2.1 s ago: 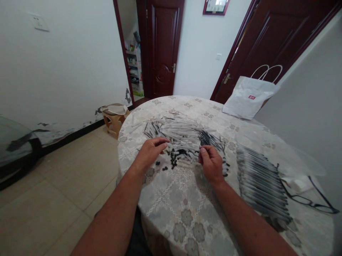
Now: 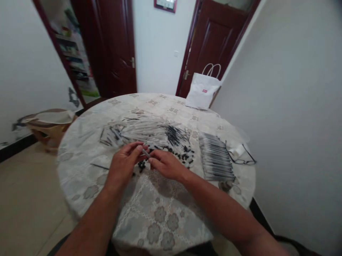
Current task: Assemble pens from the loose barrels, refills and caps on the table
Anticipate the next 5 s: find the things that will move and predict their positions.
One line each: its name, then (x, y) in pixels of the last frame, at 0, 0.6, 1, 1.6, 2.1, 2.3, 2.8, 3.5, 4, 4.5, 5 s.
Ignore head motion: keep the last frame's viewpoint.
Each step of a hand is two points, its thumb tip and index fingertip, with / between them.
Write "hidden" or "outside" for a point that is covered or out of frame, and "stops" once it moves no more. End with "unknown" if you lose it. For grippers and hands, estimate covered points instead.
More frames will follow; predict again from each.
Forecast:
translucent pen barrel: (145, 153) (216, 147) (216, 144) hidden hidden hidden hidden hidden hidden hidden hidden
left hand: (143, 146)/(143, 144) (140, 146)/(139, 146) (126, 143)/(125, 143) (102, 149)/(104, 149) (102, 161)/(104, 157) (115, 161)/(114, 156) (117, 154)/(120, 140) (136, 168)/(139, 154) (145, 172)/(149, 156) (82, 156)/(79, 144) (98, 162)/(100, 158)
right hand: (151, 161)/(150, 164) (214, 148)/(211, 147) (220, 147)/(217, 145) (176, 149)/(179, 148) (177, 150)/(179, 151) (178, 150)/(179, 150) (177, 150)/(178, 149) (176, 152)/(176, 150) (177, 150)/(176, 146) (156, 169)/(152, 169) (153, 170)/(154, 169)

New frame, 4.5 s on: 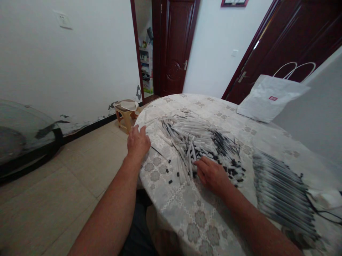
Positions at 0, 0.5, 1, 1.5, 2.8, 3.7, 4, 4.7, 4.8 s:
translucent pen barrel: hidden hidden hidden hidden hidden (179, 145) (174, 140) stops
left hand: (146, 136)/(145, 127) (154, 144)/(155, 141) (155, 144)/(152, 139) (169, 151)/(171, 147) (181, 168)/(181, 167) (187, 145)/(186, 149) (170, 136)/(171, 140) (173, 136)/(172, 139) (175, 137)/(172, 139)
right hand: (199, 169)/(194, 166) (195, 168)/(196, 167) (195, 168)/(196, 165) (196, 167)/(197, 164) (200, 163)/(200, 162) (205, 163)/(200, 160) (213, 157)/(210, 155) (210, 159)/(207, 157) (211, 159)/(207, 156)

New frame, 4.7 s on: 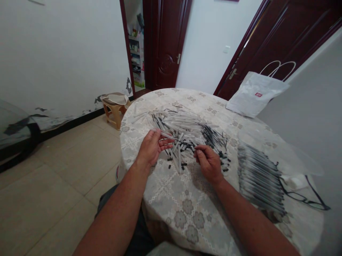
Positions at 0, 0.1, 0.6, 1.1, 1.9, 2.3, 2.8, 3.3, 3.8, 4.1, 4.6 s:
translucent pen barrel: (165, 135) (164, 135) (171, 141) (178, 147) (168, 136) (169, 137) (173, 141) stops
left hand: (162, 129)/(161, 133) (163, 130)/(161, 133) (178, 141)/(175, 142) (184, 148)/(181, 149) (169, 134)/(168, 136) (172, 136)/(170, 137) (179, 142)/(176, 141) (181, 144)/(178, 142) (184, 146)/(181, 145) stops
right hand: (198, 151)/(195, 150) (199, 151)/(195, 149) (192, 154)/(191, 154) (190, 158)/(190, 156) (190, 163)/(189, 163) (187, 164)/(183, 161) (187, 153)/(187, 150) (187, 153)/(189, 151) (190, 151)/(190, 152) (192, 153)/(190, 150) (192, 153)/(190, 154)

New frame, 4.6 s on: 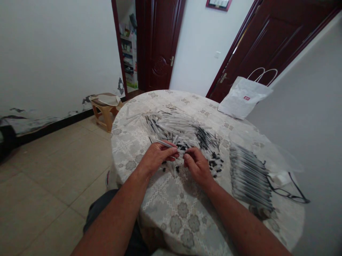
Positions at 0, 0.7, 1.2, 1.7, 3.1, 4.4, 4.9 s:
translucent pen barrel: (169, 145) (170, 147) (170, 147) (174, 148) (185, 149) (184, 152) (188, 150)
left hand: (178, 149)/(177, 148) (179, 151)/(177, 151) (179, 151)/(178, 152) (179, 150)/(180, 152) (175, 139)/(172, 139) (178, 141)/(178, 142) (179, 141)/(178, 141)
right hand: (187, 155)/(185, 156) (185, 156)/(185, 156) (185, 157)/(184, 160) (192, 151)/(190, 150) (200, 164)/(196, 159) (198, 166)/(194, 160) (201, 157)/(196, 161)

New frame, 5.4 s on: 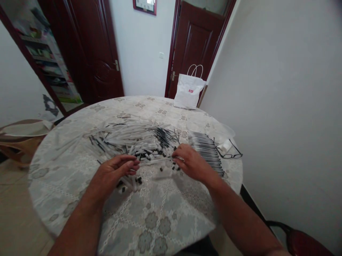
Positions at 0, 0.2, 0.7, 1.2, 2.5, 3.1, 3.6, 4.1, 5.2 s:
translucent pen barrel: (171, 154) (202, 146) (205, 144) hidden hidden hidden hidden hidden hidden
translucent pen barrel: hidden hidden hidden hidden hidden (85, 175) (90, 178) (92, 167) (108, 161)
thin black pen refill: hidden hidden hidden hidden hidden (114, 176) (145, 151) (133, 153) (129, 157)
left hand: (135, 163)/(135, 160) (123, 156)/(123, 156) (109, 155)/(107, 154) (96, 156)/(94, 156) (88, 160)/(95, 164) (85, 162)/(95, 158) (91, 163)/(98, 159) (86, 159)/(97, 158) (99, 160)/(105, 159)
right hand: (175, 159)/(174, 160) (203, 147)/(201, 147) (211, 147)/(209, 146) (154, 174)/(154, 170) (130, 178)/(119, 178) (126, 175)/(120, 178) (151, 145)/(156, 140) (150, 146)/(153, 146) (141, 156)/(140, 153)

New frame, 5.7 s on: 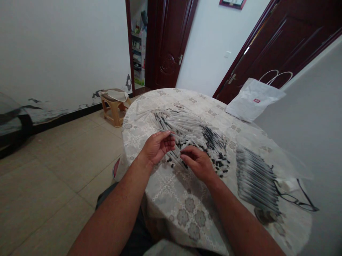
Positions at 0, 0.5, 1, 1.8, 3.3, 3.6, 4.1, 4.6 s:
translucent pen barrel: (169, 136) (163, 132) (166, 135) (174, 138) (173, 140) (173, 139) (174, 140) (177, 142)
small black pen tip: hidden (169, 161) (175, 157) (188, 144) hidden hidden hidden hidden
left hand: (170, 133)/(173, 134) (164, 129)/(167, 131) (166, 131)/(170, 132) (179, 137)/(180, 139) (181, 141)/(183, 142) (181, 141)/(183, 142) (181, 141)/(183, 142) (185, 142)/(185, 144)
right hand: (182, 156)/(180, 154) (173, 168)/(173, 169) (175, 160)/(172, 159) (189, 147)/(189, 145) (196, 146)/(190, 154) (194, 147)/(190, 155) (194, 146)/(190, 155) (193, 147)/(191, 149)

